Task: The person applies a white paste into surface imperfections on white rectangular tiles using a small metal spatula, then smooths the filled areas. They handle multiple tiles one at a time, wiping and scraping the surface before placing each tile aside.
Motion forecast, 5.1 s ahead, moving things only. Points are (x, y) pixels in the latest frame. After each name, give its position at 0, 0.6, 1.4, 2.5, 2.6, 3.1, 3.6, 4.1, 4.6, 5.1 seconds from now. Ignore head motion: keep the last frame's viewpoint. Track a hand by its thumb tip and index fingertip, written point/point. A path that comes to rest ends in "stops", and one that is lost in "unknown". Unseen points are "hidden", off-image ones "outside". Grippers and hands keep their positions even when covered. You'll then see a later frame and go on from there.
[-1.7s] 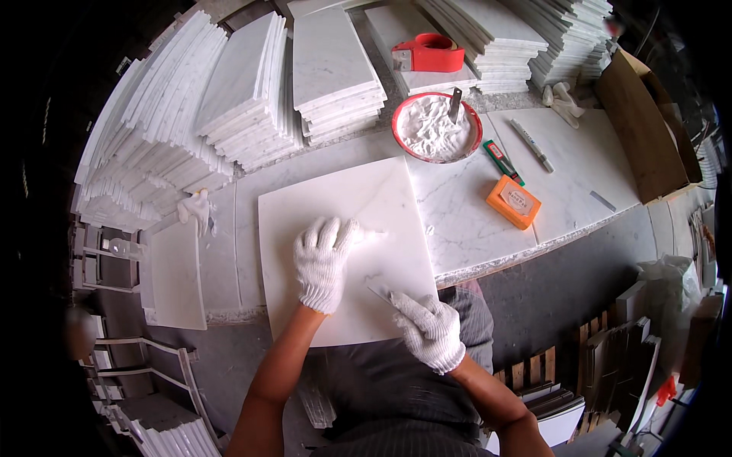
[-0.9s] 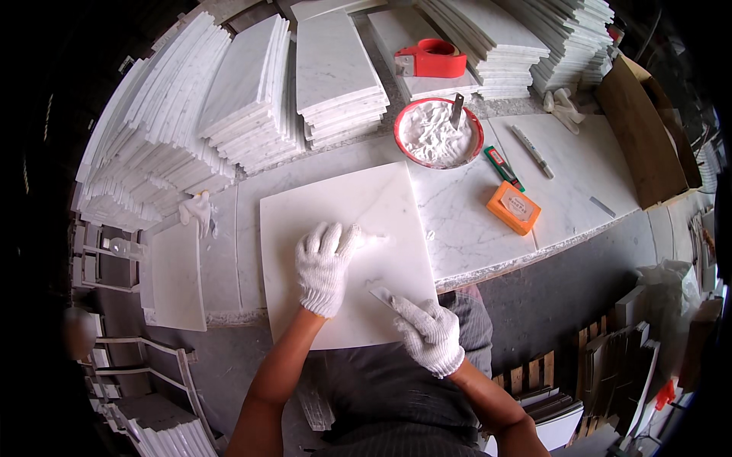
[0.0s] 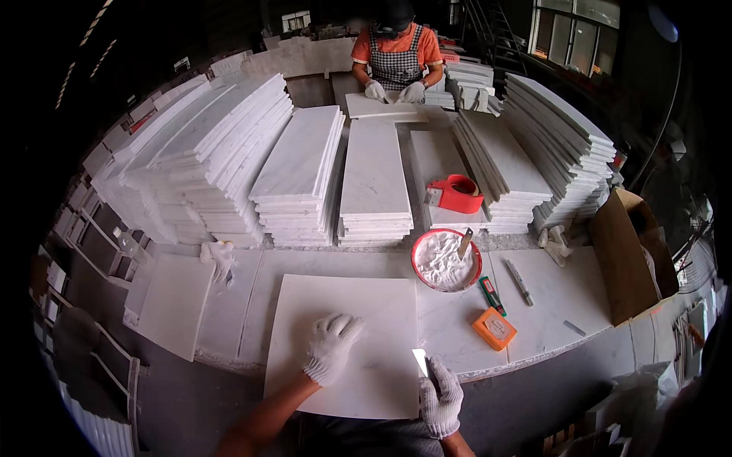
thin metal scraper blade: (421, 362) (446, 283) (440, 278) (388, 314) (384, 313) (385, 311) (384, 311) (386, 315) (379, 356) (382, 358)
small white glue bottle: (356, 328) (325, 317) (327, 317) (328, 317) (328, 317) (328, 316) (327, 315) (328, 315) (344, 301) (348, 299)
left hand: (355, 336)/(361, 320) (330, 325)/(321, 310) (331, 324)/(321, 310) (333, 325)/(323, 310) (333, 324)/(324, 309) (333, 325)/(323, 310) (333, 323)/(324, 309) (334, 323)/(326, 309) (338, 306)/(338, 291) (337, 306)/(345, 291)
right hand: (421, 382)/(431, 361) (456, 292)/(455, 281) (446, 286)/(447, 275) (398, 325)/(399, 310) (396, 325)/(396, 310) (396, 326)/(394, 313) (396, 324)/(393, 310) (403, 328)/(398, 316) (388, 377)/(389, 358) (385, 378)/(387, 358)

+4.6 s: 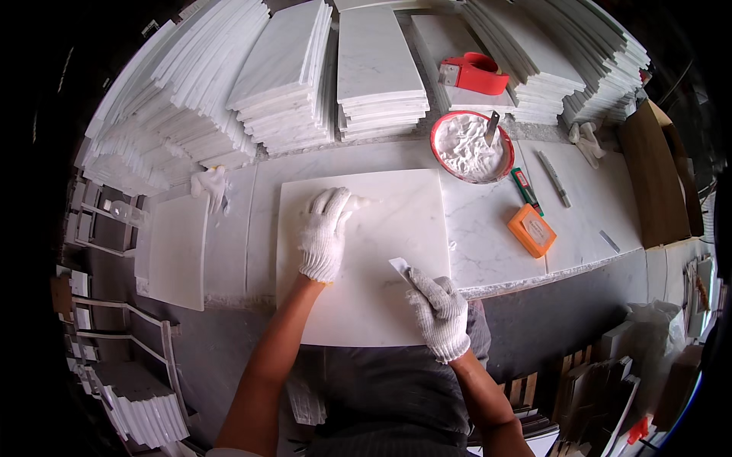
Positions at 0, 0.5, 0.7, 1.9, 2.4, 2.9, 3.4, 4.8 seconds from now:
thin metal scraper blade: (401, 268) (406, 271) (404, 270) (403, 270) (402, 269) (407, 268) (480, 175) (424, 200)
small white glue bottle: (353, 203) (359, 201) (362, 201) (366, 203) (366, 204) (363, 203) (341, 210) (339, 206)
left hand: (347, 211)/(346, 192) (346, 212)/(354, 191) (349, 213)/(355, 192) (352, 217)/(355, 193) (353, 217)/(356, 194) (351, 214)/(356, 194) (340, 217)/(332, 201) (339, 215)/(330, 198)
right hand: (415, 295)/(415, 271) (411, 296)/(412, 271) (411, 296)/(411, 270) (406, 295)/(410, 269) (407, 295)/(410, 270) (415, 292)/(421, 263) (490, 191)/(491, 174) (433, 214)/(435, 195)

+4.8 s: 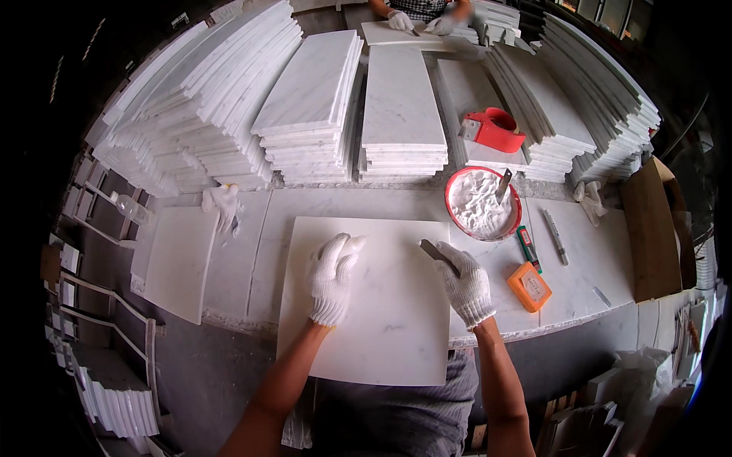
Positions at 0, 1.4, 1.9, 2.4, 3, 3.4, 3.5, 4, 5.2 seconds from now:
thin metal scraper blade: (432, 250) (414, 251) (415, 252) (422, 251) (396, 328) stops
small white glue bottle: (351, 247) (353, 245) (353, 246) (357, 247) (376, 239) (379, 240) stops
left hand: (350, 256)/(344, 239) (353, 255)/(346, 237) (352, 255)/(346, 238) (354, 256)/(350, 238) (370, 245)/(374, 232) stops
right hand: (440, 265)/(443, 247) (427, 267)/(427, 250) (432, 267)/(423, 251) (438, 267)/(435, 250) (405, 352)/(406, 331) stops

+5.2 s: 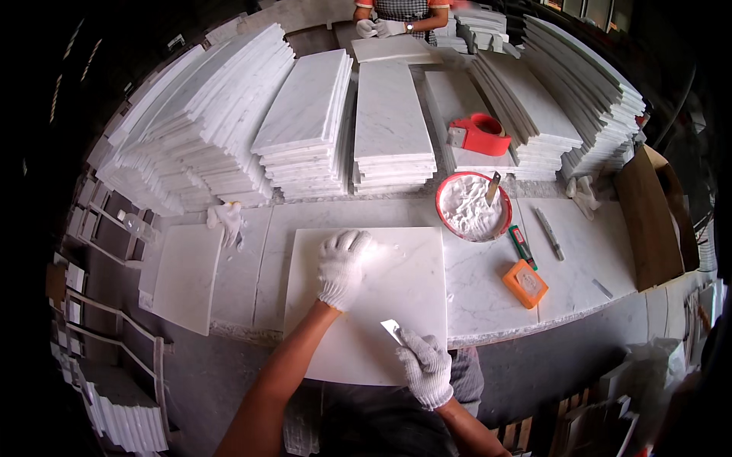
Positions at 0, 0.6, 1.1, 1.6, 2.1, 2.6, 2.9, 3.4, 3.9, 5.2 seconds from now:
thin metal scraper blade: (392, 330) (431, 327) (429, 325) (406, 343) (422, 397) (485, 339) (469, 306) (417, 284) (408, 278) (405, 281)
small white glue bottle: (375, 247) (407, 210) (406, 202) stops
left hand: (364, 257)/(371, 242) (411, 217)/(404, 210) (413, 201)/(403, 203) (379, 239)/(364, 218) (436, 324)/(432, 283) (421, 328)/(416, 293) (445, 373)/(450, 339) (402, 388)/(402, 357) (399, 381)/(401, 357) (399, 379)/(400, 356)
right hand: (401, 351)/(404, 330) (431, 348)/(441, 322) (434, 348)/(447, 320) (417, 360)/(417, 340) (427, 400)/(432, 389) (480, 369)/(476, 355) (470, 337)/(479, 313) (439, 306)/(433, 287) (436, 298)/(423, 277) (432, 296)/(420, 280)

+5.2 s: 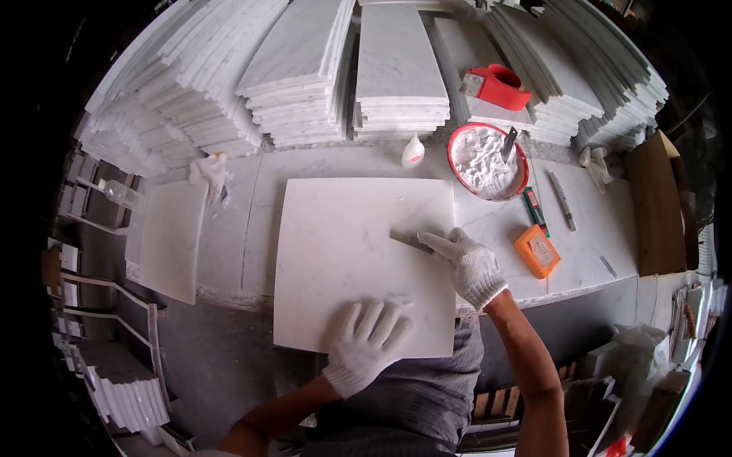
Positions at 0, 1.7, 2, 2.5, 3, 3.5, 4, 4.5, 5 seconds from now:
thin metal scraper blade: (411, 240) (527, 296) (524, 294) (530, 275) (512, 272) stops
left hand: (400, 349)/(402, 324) (437, 334)/(438, 302) (463, 356)/(471, 326) (461, 360)/(470, 334) (456, 349)/(469, 324) (411, 237)/(413, 217) (426, 229)/(415, 188) (417, 233)/(413, 198) (406, 269)/(409, 233)
right hand: (440, 259)/(428, 240) (520, 313)/(518, 303) (512, 307)/(508, 297) (509, 293)/(502, 280) (506, 291)/(497, 288) (502, 290)/(494, 287) stops

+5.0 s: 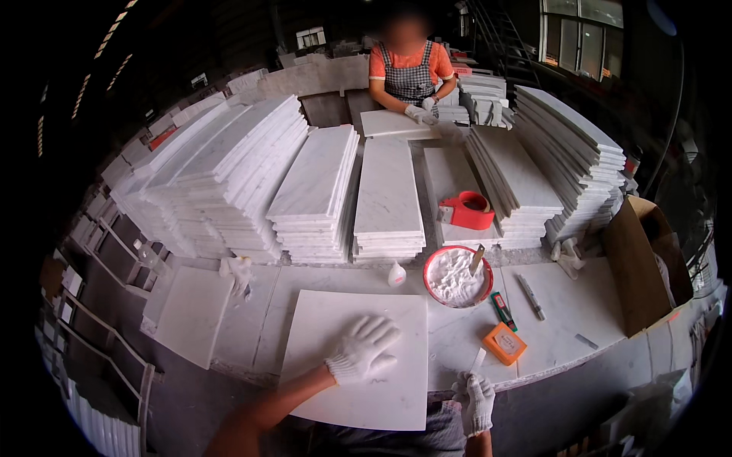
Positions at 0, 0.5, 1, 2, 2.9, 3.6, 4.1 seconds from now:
thin metal scraper blade: (477, 362) (476, 361) (475, 366) (433, 391) (459, 373) (432, 398) (467, 386)
left hand: (387, 363)/(391, 336) (357, 387)/(352, 362) (400, 429)/(403, 398) (405, 417)/(422, 400) (399, 448)/(418, 420) (412, 418)/(426, 398) (394, 343)/(392, 313)
right hand: (473, 376)/(466, 376) (472, 378)/(466, 378) (471, 385)/(467, 385) (439, 393)/(436, 394) (451, 394)/(448, 394) (457, 413)/(448, 412) (459, 407)/(451, 404)

